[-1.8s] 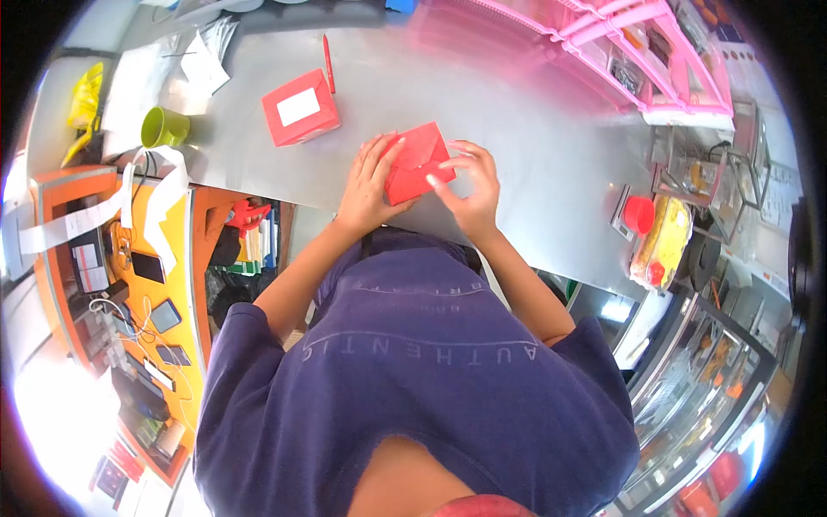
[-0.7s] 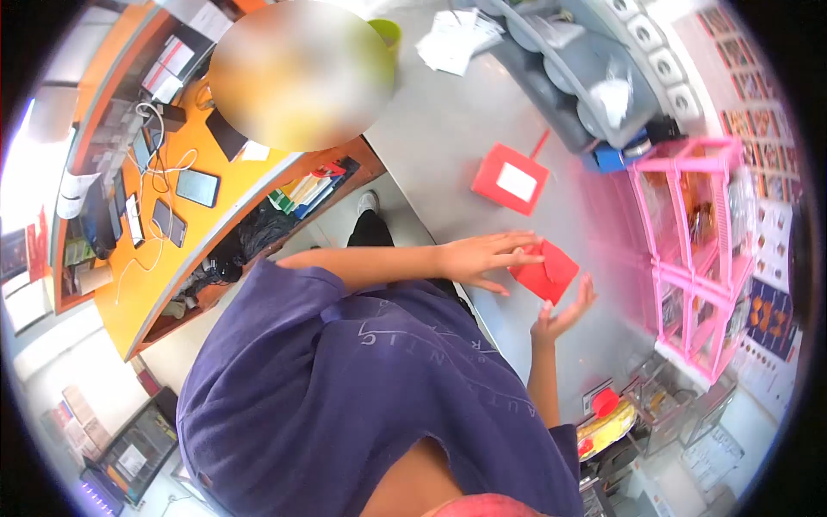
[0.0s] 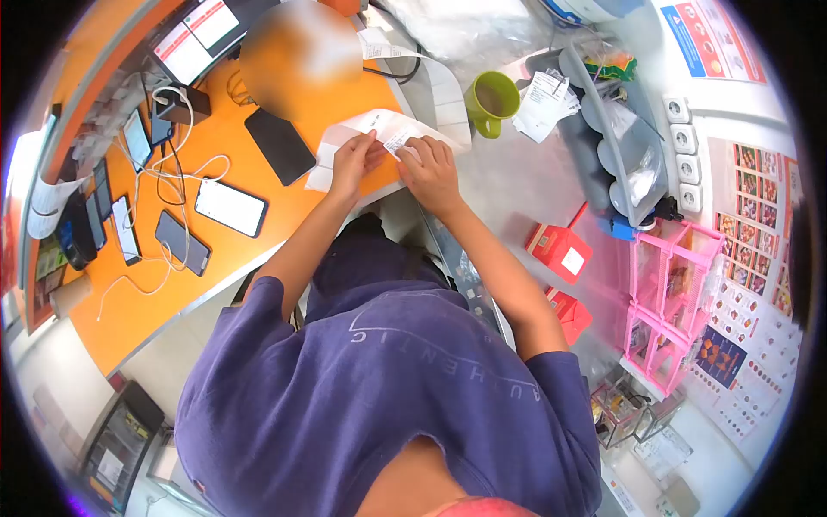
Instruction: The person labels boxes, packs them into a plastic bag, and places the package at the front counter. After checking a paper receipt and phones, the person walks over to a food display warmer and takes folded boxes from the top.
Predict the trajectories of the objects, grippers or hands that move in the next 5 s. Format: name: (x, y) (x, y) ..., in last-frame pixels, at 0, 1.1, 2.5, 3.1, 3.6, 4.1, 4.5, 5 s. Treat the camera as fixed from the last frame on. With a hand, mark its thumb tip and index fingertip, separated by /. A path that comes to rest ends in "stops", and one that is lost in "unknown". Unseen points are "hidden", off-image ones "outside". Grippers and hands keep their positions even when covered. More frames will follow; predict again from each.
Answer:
red pen: (578, 216) (578, 216) (578, 216) (575, 218) (642, 311) (595, 350) stops
white label sticker: (398, 142) (615, 371) (611, 345) (624, 327) stops
left hand: (371, 132)/(378, 141) (562, 339)/(582, 324) (555, 330)/(583, 334) (566, 327)/(592, 324) (563, 323)/(590, 322) (561, 322)/(585, 322) stops
right hand: (403, 166)/(400, 153) (593, 369)/(591, 368) (582, 349)/(592, 344) (590, 231)/(588, 222) (657, 297)/(655, 292) (602, 319)/(600, 331) (599, 317)/(596, 329) (599, 315)/(594, 328)

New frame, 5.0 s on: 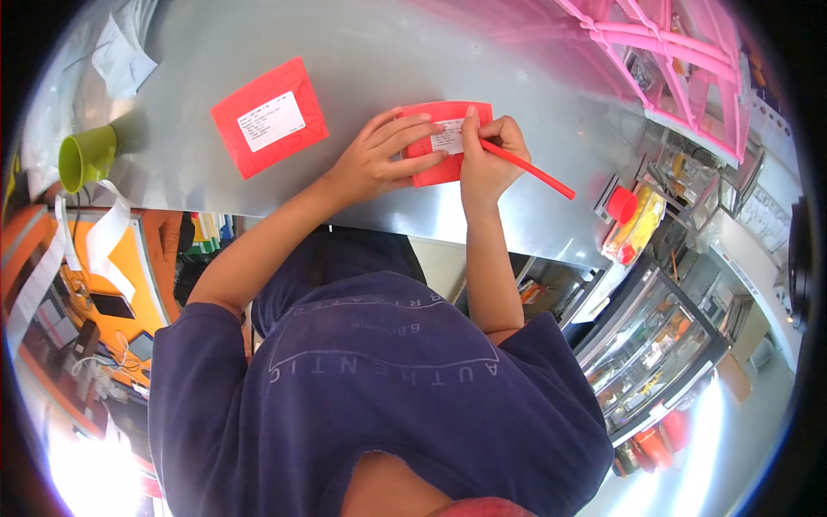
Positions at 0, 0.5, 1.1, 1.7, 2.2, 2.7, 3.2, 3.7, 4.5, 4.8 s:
red carton box: (446, 142) (444, 142) (444, 81) (431, 40) (412, 42) stops
red pen: (525, 165) (521, 165) (573, 146) hidden hidden hidden hidden hidden hidden hidden
clear plastic bag: hidden hidden hidden hidden hidden (47, 109) hidden hidden hidden (145, 326)
left hand: (416, 176)/(440, 159) (416, 175)/(440, 157) (417, 129)/(432, 79) (390, 86)/(395, 2) unknown
right hand: (469, 112)/(479, 142) (467, 113)/(476, 142) (574, 117)/(575, 93) unknown

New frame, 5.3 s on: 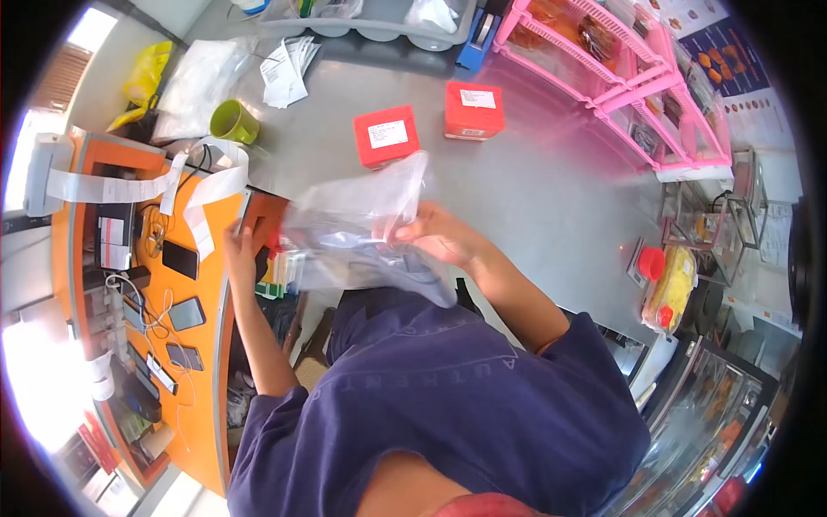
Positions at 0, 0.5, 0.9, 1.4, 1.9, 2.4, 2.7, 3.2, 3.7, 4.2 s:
clear plastic bag: (359, 233) (448, 241) (419, 215) (425, 229) (435, 259) (419, 239) (406, 251) (391, 258) (385, 230) (424, 234)
left hand: (247, 226)/(253, 221) (430, 237)/(418, 222) (381, 222)/(386, 213) (393, 236)/(391, 231) (399, 243)/(414, 235) (390, 250)/(384, 235) (373, 244)/(382, 242) (351, 264)/(344, 244) (275, 223)/(267, 213) (380, 223)/(382, 196)
right hand: (400, 231)/(381, 224) (429, 230)/(428, 220) (472, 213)/(458, 211) (421, 240)/(426, 239) (442, 255)/(438, 252) (434, 263)/(429, 238) (423, 276)/(428, 261) (451, 253)/(442, 250) (497, 224)/(504, 228) (470, 221)/(485, 209)

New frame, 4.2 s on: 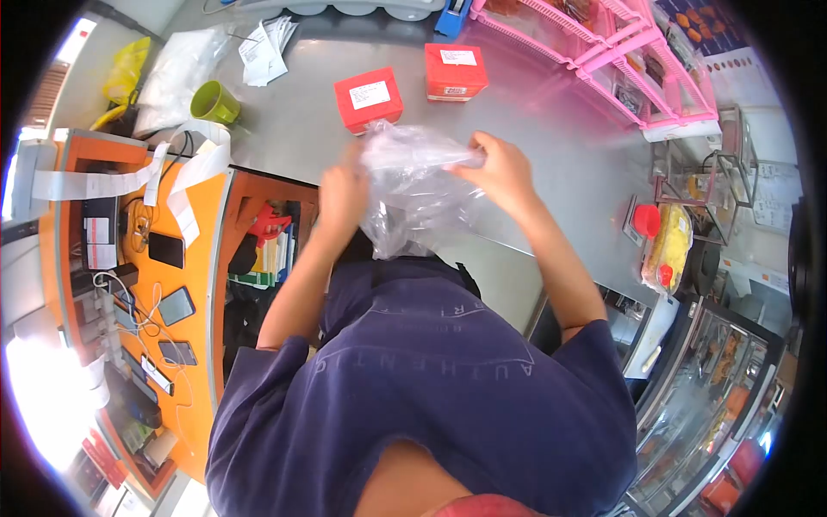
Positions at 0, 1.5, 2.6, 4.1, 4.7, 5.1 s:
red carton box: (456, 72) (456, 72) (456, 72) (449, 141) (474, 150) (498, 146)
red carton box: (368, 100) (368, 100) (489, 166) (439, 121) stops
white label sticker: (457, 57) (457, 57) (457, 57) (459, 111) (474, 142) (493, 138)
clear plastic bag: (413, 185) (476, 202) (475, 154) (462, 169) (518, 144) (521, 145)
left hand: (367, 178)/(367, 151) (428, 217)/(456, 173) (437, 183)/(451, 125) (394, 167)/(387, 161) (437, 99)/(456, 91) (446, 83)/(463, 81)
right hand: (460, 167)/(474, 155) (429, 164)/(428, 135) (472, 166)/(517, 143) (445, 156)/(432, 111) (459, 173)/(437, 121) (557, 181)/(548, 137)

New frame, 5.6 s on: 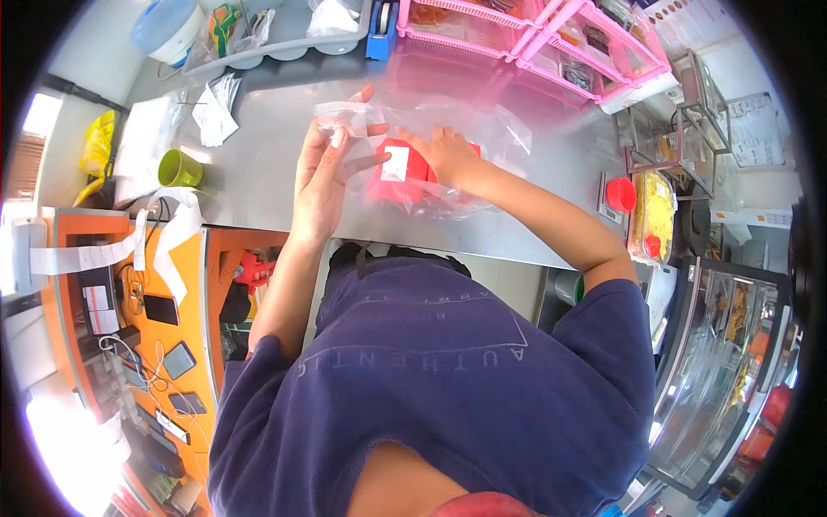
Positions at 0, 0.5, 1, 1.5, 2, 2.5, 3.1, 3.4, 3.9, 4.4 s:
red carton box: (399, 169) (316, 155) stops
white label sticker: (395, 163) (316, 139) stops
clear plastic bag: (433, 153) (427, 150) (288, 148) (220, 115) (177, 99) (191, 84) (195, 86) (190, 92) (200, 80) (233, 82)
wrapped white plastic spoon: hidden hidden hidden hidden hidden hidden (308, 16) (307, 21) (310, 14) (261, 57)
left hand: (336, 129)/(358, 101) (318, 118)/(339, 96) (219, 97)/(230, 106) (181, 142)/(197, 128) (175, 115)/(193, 104) (192, 90)/(206, 86) (190, 103)/(209, 93) (189, 107)/(206, 99) (195, 99)/(213, 90) (190, 89)/(208, 78)
right hand: (424, 174)/(398, 130) (485, 186)/(464, 132) (473, 151)/(422, 97) outside (323, 4)/outside (303, 9)/(318, 0) (320, 11)/(321, 4) (328, 25)/(303, 19) (315, 5)/(315, 2) (280, 79)/(271, 68)

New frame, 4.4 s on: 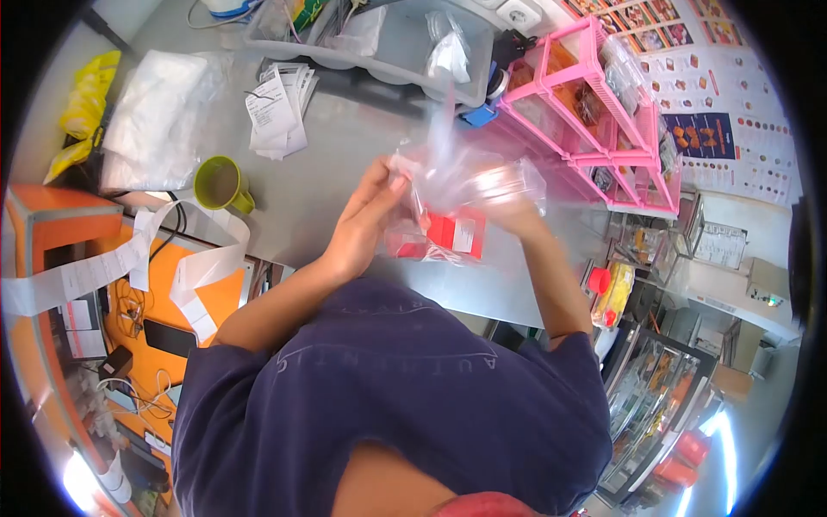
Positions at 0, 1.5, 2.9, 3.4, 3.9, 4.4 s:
printed paper receipt: hidden hidden (391, 418) (573, 398) (517, 357) (478, 314)
left hand: (403, 178)/(422, 168) (171, 432)/(154, 411) (361, 420)/(352, 397) (484, 354)/(476, 323) (510, 375)/(524, 340) (473, 324)/(478, 310)
right hand: (464, 184)/(457, 163) (435, 183)/(435, 176) (444, 382)/(404, 332) (563, 399)/(577, 392) (485, 366)/(501, 349) (465, 339)/(493, 310)

